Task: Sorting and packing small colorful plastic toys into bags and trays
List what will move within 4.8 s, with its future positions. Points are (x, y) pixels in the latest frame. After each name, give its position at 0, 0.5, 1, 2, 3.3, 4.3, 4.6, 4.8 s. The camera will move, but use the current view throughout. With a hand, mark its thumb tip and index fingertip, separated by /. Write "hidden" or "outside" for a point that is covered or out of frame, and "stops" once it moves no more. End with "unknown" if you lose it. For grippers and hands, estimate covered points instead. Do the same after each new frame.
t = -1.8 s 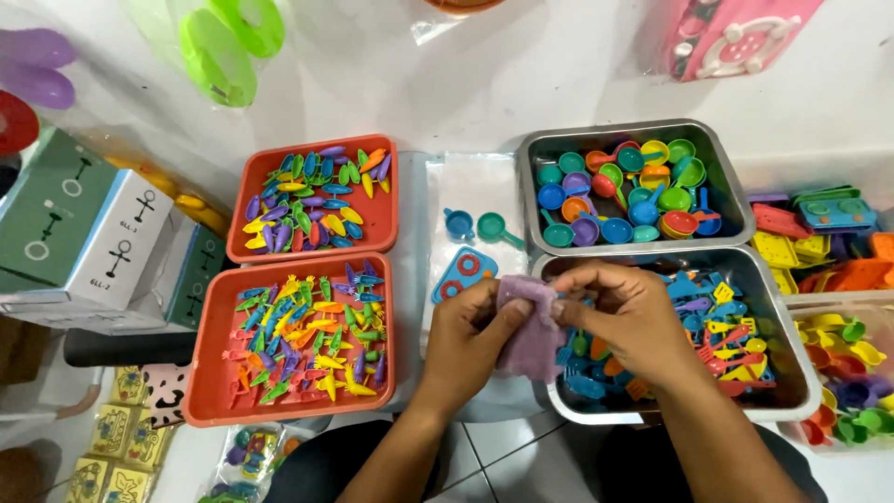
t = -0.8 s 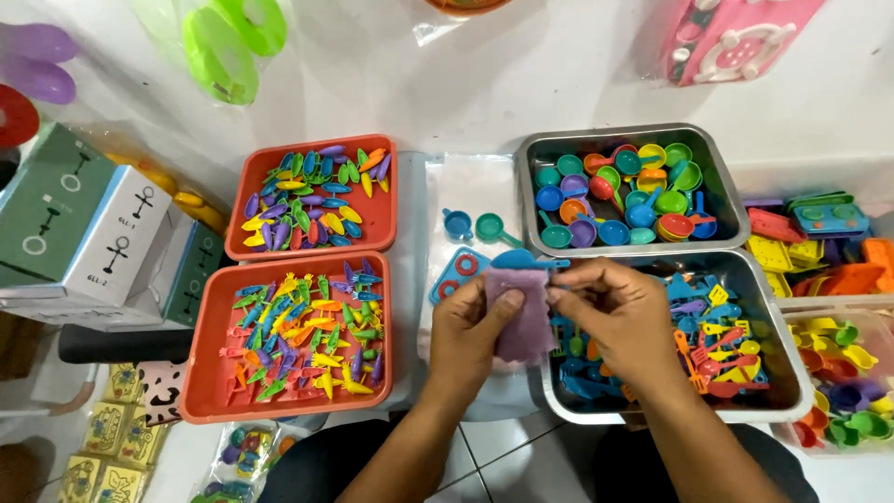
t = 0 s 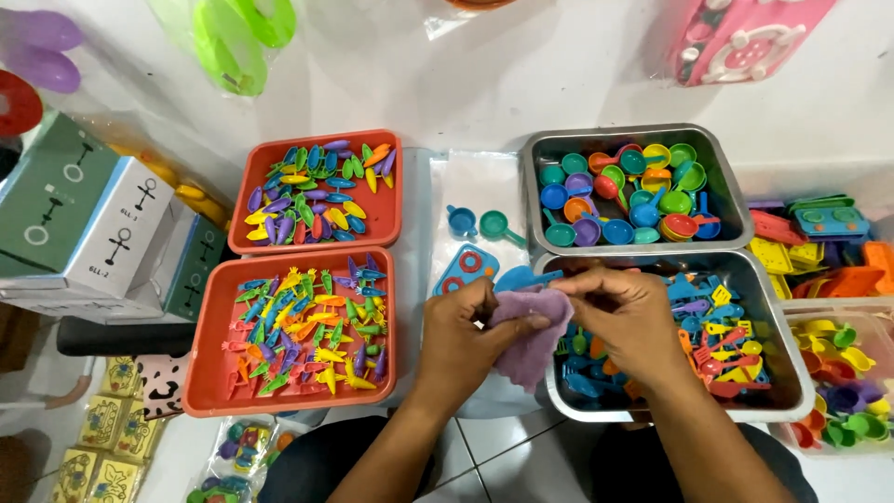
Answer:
purple cleaning cloth: (531, 333) (527, 319) (504, 313) (508, 303) (507, 308) (500, 298) (522, 308) (525, 317)
blue toy utensil set: (536, 281) (535, 266) (530, 283) (545, 249) (524, 261) (578, 278) (550, 291) (549, 292)
left hand: (540, 314)/(497, 322) (527, 299)/(521, 302) (494, 303)/(503, 282) (517, 280)/(517, 273) (520, 289)/(514, 291) (452, 261)/(493, 266) (488, 260)/(516, 283) (560, 306)/(551, 296)
right hand: (551, 300)/(553, 284) (559, 290)/(554, 276) (550, 297)/(551, 283) (546, 291)/(533, 285) (555, 285)/(567, 275) (609, 253)/(619, 234) (574, 271)/(588, 250) (557, 278)/(571, 257)

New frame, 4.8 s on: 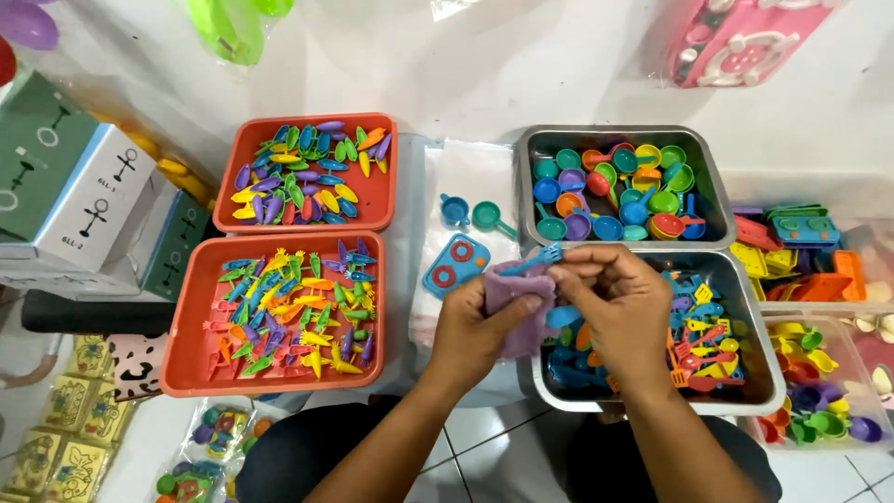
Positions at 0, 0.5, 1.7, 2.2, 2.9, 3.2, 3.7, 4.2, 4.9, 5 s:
purple cleaning cloth: (520, 307) (508, 306) (488, 284) (397, 235) (517, 300) (585, 295) (575, 275) (567, 282) (563, 278) (569, 257)
blue toy utensil set: (548, 282) (540, 283) (574, 253) (493, 316) (457, 253) stops
green toy vegetable piece: hidden hidden hidden hidden hidden hidden hidden hidden (440, 214) (499, 247)
left hand: (555, 297)/(546, 288) (524, 290)/(518, 280) (506, 274)/(495, 263) (393, 216)/(392, 216) (525, 307)/(501, 273) (457, 268)/(454, 317) (315, 168)/(315, 155) (359, 156)/(334, 147) (429, 222)/(423, 221) (490, 264)/(475, 253)
right hand: (552, 271)/(566, 250) (551, 277)/(559, 251) (603, 247)/(621, 224) (499, 295)/(498, 266) (548, 270)/(549, 257) (616, 247)/(611, 243) (604, 237)/(600, 228) (590, 244)/(580, 241) (588, 249)/(587, 248) (586, 252)/(589, 248)

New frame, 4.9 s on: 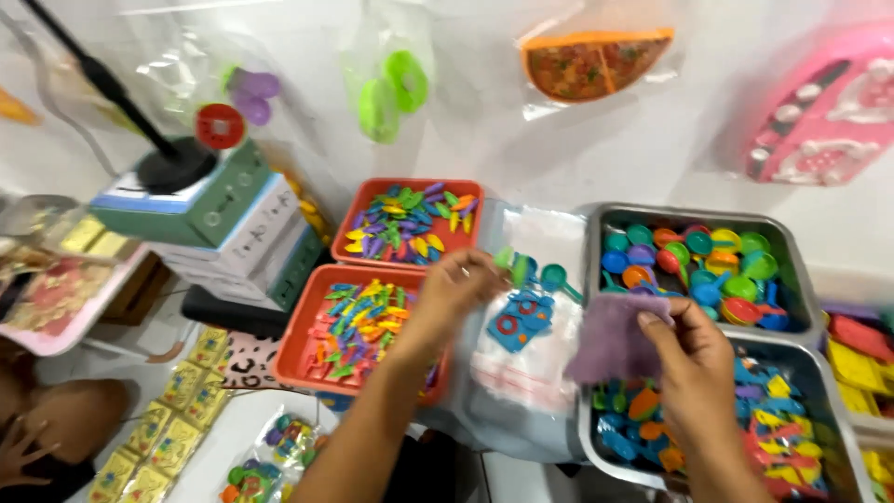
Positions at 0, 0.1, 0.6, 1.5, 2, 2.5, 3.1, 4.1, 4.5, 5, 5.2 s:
purple cleaning cloth: (619, 338) (625, 318) (576, 339) (586, 354) (577, 352) (580, 358) (570, 348) (579, 362) (612, 321) (578, 349) (580, 342)
green toy vegetable piece: (511, 264) (561, 300) (554, 326) (550, 327) (548, 328) (550, 326) (545, 322) (553, 332) (554, 307) (555, 317) (566, 314)
left hand: (501, 269)/(496, 268) (550, 314)/(538, 301) (565, 341)/(565, 306) (563, 353)/(576, 322) (555, 342)/(571, 306) (556, 337)/(567, 305) (548, 325)/(563, 298) (560, 337)/(570, 308) (544, 314)/(540, 305) (557, 326)/(552, 317) (568, 335)/(571, 320)
right hand: (646, 314)/(645, 313) (642, 316)/(646, 312) (586, 349)/(587, 314) (585, 335)/(587, 339) (577, 340)/(584, 339) (580, 330)/(584, 344) (564, 345)/(573, 320) (578, 335)/(574, 331) (652, 312)/(633, 309) (596, 336)/(592, 321) (593, 330)/(592, 318)

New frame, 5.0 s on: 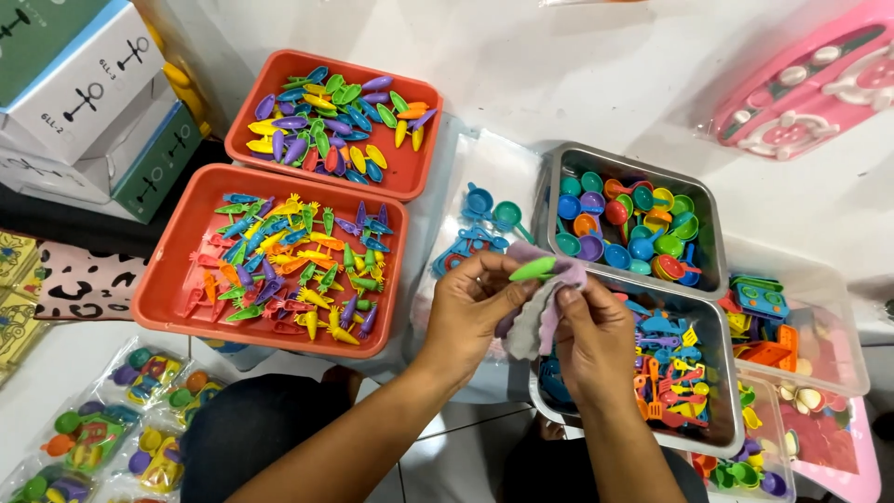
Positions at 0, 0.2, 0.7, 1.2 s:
purple cleaning cloth: (541, 303) (548, 298) (563, 299) (568, 299)
green toy vegetable piece: (532, 270) (549, 268) (568, 263) (564, 263)
left hand: (536, 281)/(526, 269) (550, 292)/(552, 275) (528, 322)/(566, 255) (520, 299)/(550, 249)
right hand: (562, 291)/(560, 274) (564, 286)/(565, 273) (564, 283)/(580, 270) (578, 276)/(582, 274)

